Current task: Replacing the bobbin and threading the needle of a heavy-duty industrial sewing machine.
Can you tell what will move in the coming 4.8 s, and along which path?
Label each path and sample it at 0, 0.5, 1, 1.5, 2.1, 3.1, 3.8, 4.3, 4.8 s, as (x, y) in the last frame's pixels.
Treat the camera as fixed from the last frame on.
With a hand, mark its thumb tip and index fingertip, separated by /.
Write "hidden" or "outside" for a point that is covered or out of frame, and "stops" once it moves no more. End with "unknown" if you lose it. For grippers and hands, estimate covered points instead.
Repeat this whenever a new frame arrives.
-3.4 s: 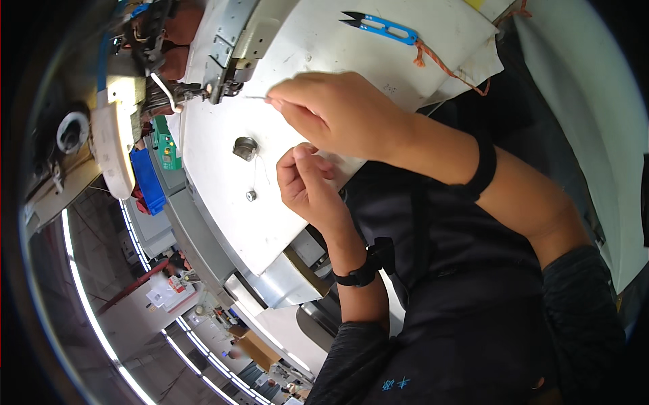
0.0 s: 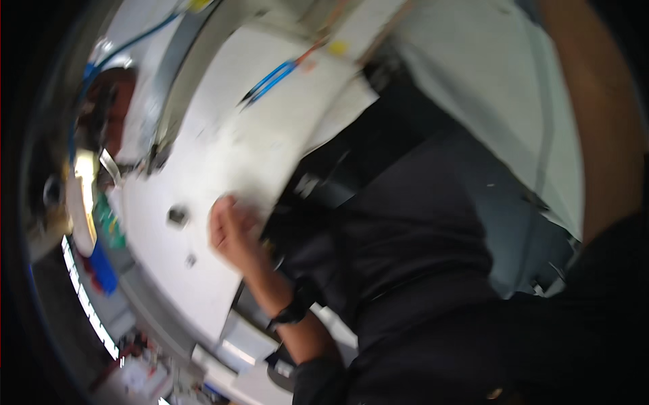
curved metal tweezers: hidden hidden (251, 192) (254, 192) (252, 189) (198, 163) (193, 158) (200, 160) (205, 172)
left hand: (228, 200)/(234, 193) (216, 210)/(222, 203) (233, 189)/(238, 184) (231, 188)/(238, 182) (230, 187)/(237, 180) (226, 213)/(226, 204) (230, 213)/(231, 206) stops

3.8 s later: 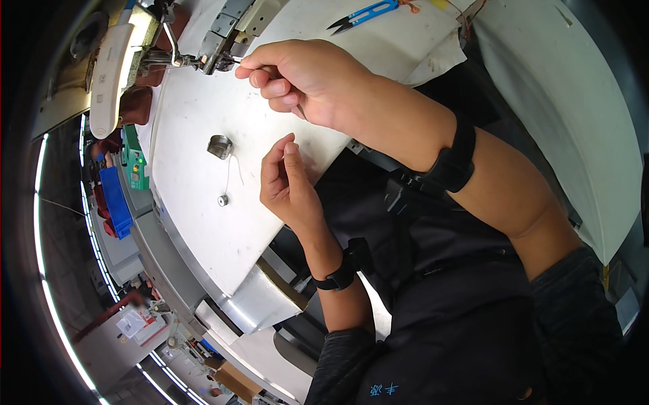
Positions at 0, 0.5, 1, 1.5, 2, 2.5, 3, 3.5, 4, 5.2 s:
curved metal tweezers: (266, 70) (274, 75) (279, 87) (279, 91) (277, 92) (271, 88) (279, 78) (280, 73) (273, 83) (232, 63)
right hand: (245, 65)/(243, 75) (239, 60)/(234, 73) (238, 66)/(237, 79) (242, 66)/(238, 80) (242, 65)/(236, 80) (237, 66)/(232, 79) (241, 67)/(239, 79) (243, 65)/(240, 77) (239, 69)/(234, 83) (237, 78)/(244, 88)

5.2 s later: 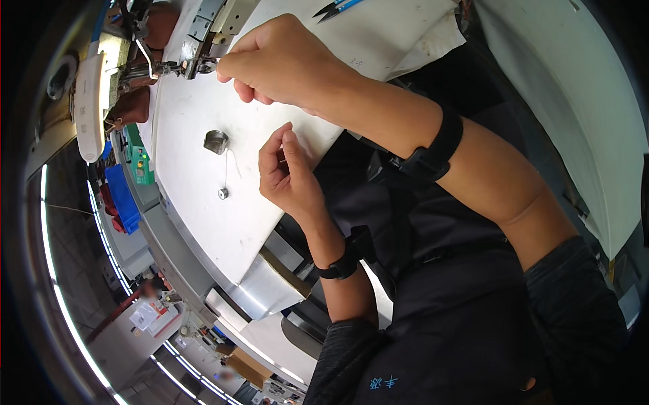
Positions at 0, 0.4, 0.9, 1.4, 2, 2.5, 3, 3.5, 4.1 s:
curved metal tweezers: (214, 63) (216, 66) (211, 67) (219, 65) (219, 63) (242, 63) (247, 63) (221, 63) (253, 63)
right hand: (220, 77)/(229, 86) (228, 78)/(235, 88) (224, 78)/(232, 89) (231, 77)/(239, 88) (230, 73)/(237, 87) (241, 70)/(246, 72) (244, 71)/(253, 75) (242, 70)/(253, 77) (243, 73)/(242, 71)

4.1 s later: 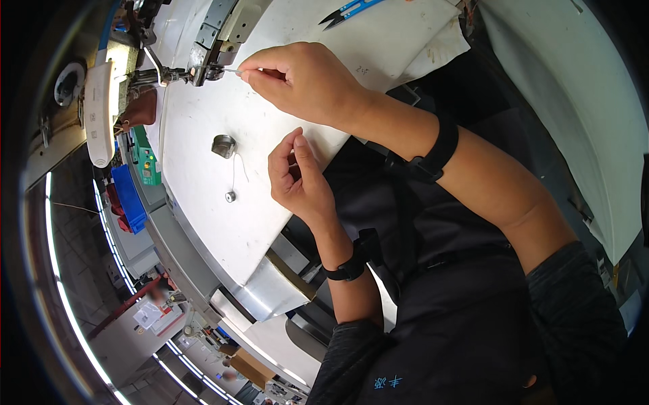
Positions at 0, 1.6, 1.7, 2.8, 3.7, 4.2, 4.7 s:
curved metal tweezers: (260, 71) (256, 70) (257, 73) (251, 122) (295, 144) (327, 120) (356, 158)
right hand: (250, 80)/(249, 78) (246, 81)/(245, 79) (244, 80)/(246, 80) (264, 130)/(263, 138) (300, 153)/(296, 147) (305, 147)/(298, 124) (317, 140)/(314, 172)

